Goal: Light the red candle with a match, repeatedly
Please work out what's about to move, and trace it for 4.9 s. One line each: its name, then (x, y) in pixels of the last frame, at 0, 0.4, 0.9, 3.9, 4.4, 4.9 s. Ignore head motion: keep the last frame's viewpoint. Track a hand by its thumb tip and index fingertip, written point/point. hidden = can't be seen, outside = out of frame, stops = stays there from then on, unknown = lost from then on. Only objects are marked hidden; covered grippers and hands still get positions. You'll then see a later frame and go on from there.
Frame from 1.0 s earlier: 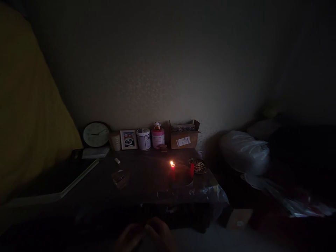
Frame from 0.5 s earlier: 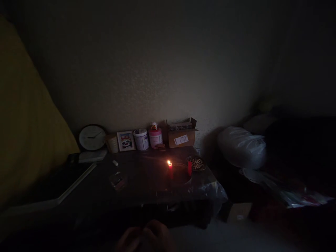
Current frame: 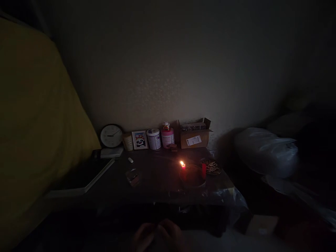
small brown matchbox: hidden hidden hidden (165, 208) (160, 217) (162, 217)
right hand: (158, 226)/(156, 231) (156, 228)/(155, 230) (156, 229)/(155, 232) (169, 210)/(167, 208) (162, 222)/(160, 214) (165, 223)/(161, 212)

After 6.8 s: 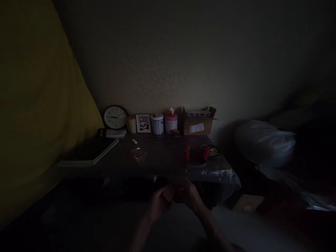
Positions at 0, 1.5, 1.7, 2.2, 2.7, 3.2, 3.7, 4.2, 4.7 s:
right hand: (177, 185)/(172, 184) (177, 194)/(174, 198) (177, 194)/(174, 197) (177, 191)/(174, 192) (178, 183)/(176, 182) (180, 181)/(182, 184) (179, 181)/(178, 182) (170, 191)/(169, 177) (169, 192)/(168, 177)

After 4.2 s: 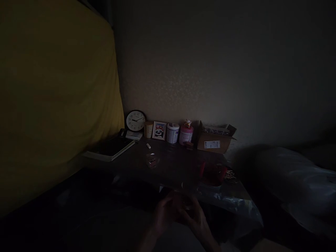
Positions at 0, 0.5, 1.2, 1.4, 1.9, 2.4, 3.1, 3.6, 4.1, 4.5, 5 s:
left hand: (174, 194)/(179, 193) (174, 194)/(180, 195) (175, 194)/(182, 196) (176, 195)/(182, 195) (180, 205)/(180, 191) (179, 202)/(181, 193) (180, 199)/(184, 194) (180, 199)/(184, 196) (178, 201)/(182, 198) (179, 200)/(181, 198) (181, 202)/(181, 198)
right hand: (181, 208)/(181, 192) (180, 209)/(180, 192) (180, 209)/(180, 195) (181, 208)/(181, 195) (184, 206)/(184, 194) (188, 202)/(186, 194) (193, 198)/(190, 196) (191, 198)/(189, 196) (191, 199)/(189, 199) (190, 201)/(188, 200) (191, 198)/(187, 199)

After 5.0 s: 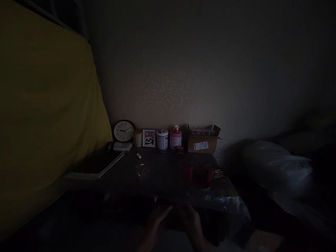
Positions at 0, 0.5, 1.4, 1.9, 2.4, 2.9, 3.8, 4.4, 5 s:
small brown matchbox: (168, 208) (175, 203) (163, 204) (176, 205) (175, 205) (175, 205) (170, 204) (155, 204) (155, 203)
wooden match: (180, 211) (183, 210) (194, 199) (184, 211) (183, 212) (184, 212) (193, 196) (202, 193) (201, 194)
left hand: (169, 213)/(170, 207) (176, 203)/(179, 198) (164, 205)/(164, 201) (177, 205)/(179, 200) (176, 206)/(178, 200) (176, 206)/(178, 200) (169, 204)/(169, 201) (153, 205)/(154, 203) (153, 207)/(154, 205)
right hand: (180, 206)/(177, 206) (189, 206)/(184, 203) (197, 200)/(195, 200) (188, 207)/(184, 205) (186, 208)/(182, 205) (188, 209)/(182, 203) (199, 198)/(196, 195) (207, 197)/(204, 195) (206, 198)/(203, 197)

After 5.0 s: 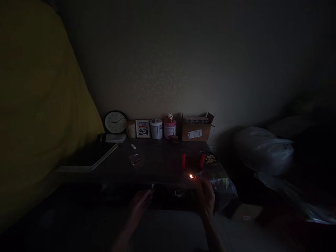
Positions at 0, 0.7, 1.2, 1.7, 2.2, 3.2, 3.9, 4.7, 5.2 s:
wooden match: (193, 177) (193, 175) (190, 166) (189, 158) (188, 152) (188, 154) (187, 154) (187, 154) (195, 146)
right hand: (197, 180)/(195, 180) (196, 178)/(194, 177) (194, 169)/(194, 169) (194, 161)/(194, 160) (193, 154)/(192, 155) (191, 155)/(190, 155) (190, 155)/(190, 155) (191, 155)/(190, 155) (200, 150)/(198, 152)

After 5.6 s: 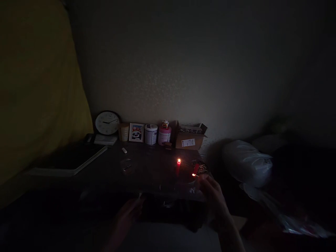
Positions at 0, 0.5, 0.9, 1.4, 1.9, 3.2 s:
small brown matchbox: (139, 198) (141, 198) (142, 197) (142, 201) (145, 204) hidden
wooden match: (196, 176) (211, 190) (215, 185) (206, 172) hidden hidden
left hand: (137, 201)/(140, 198) (136, 203)/(140, 199) (135, 203)/(140, 199) (132, 201)/(138, 201) (140, 206)/(140, 205) (150, 214)/(150, 213)
right hand: (196, 179)/(195, 185) (214, 192)/(214, 195) (217, 186)/(215, 186) (209, 173)/(207, 173) (199, 186)/(197, 189) (149, 216)/(148, 217)

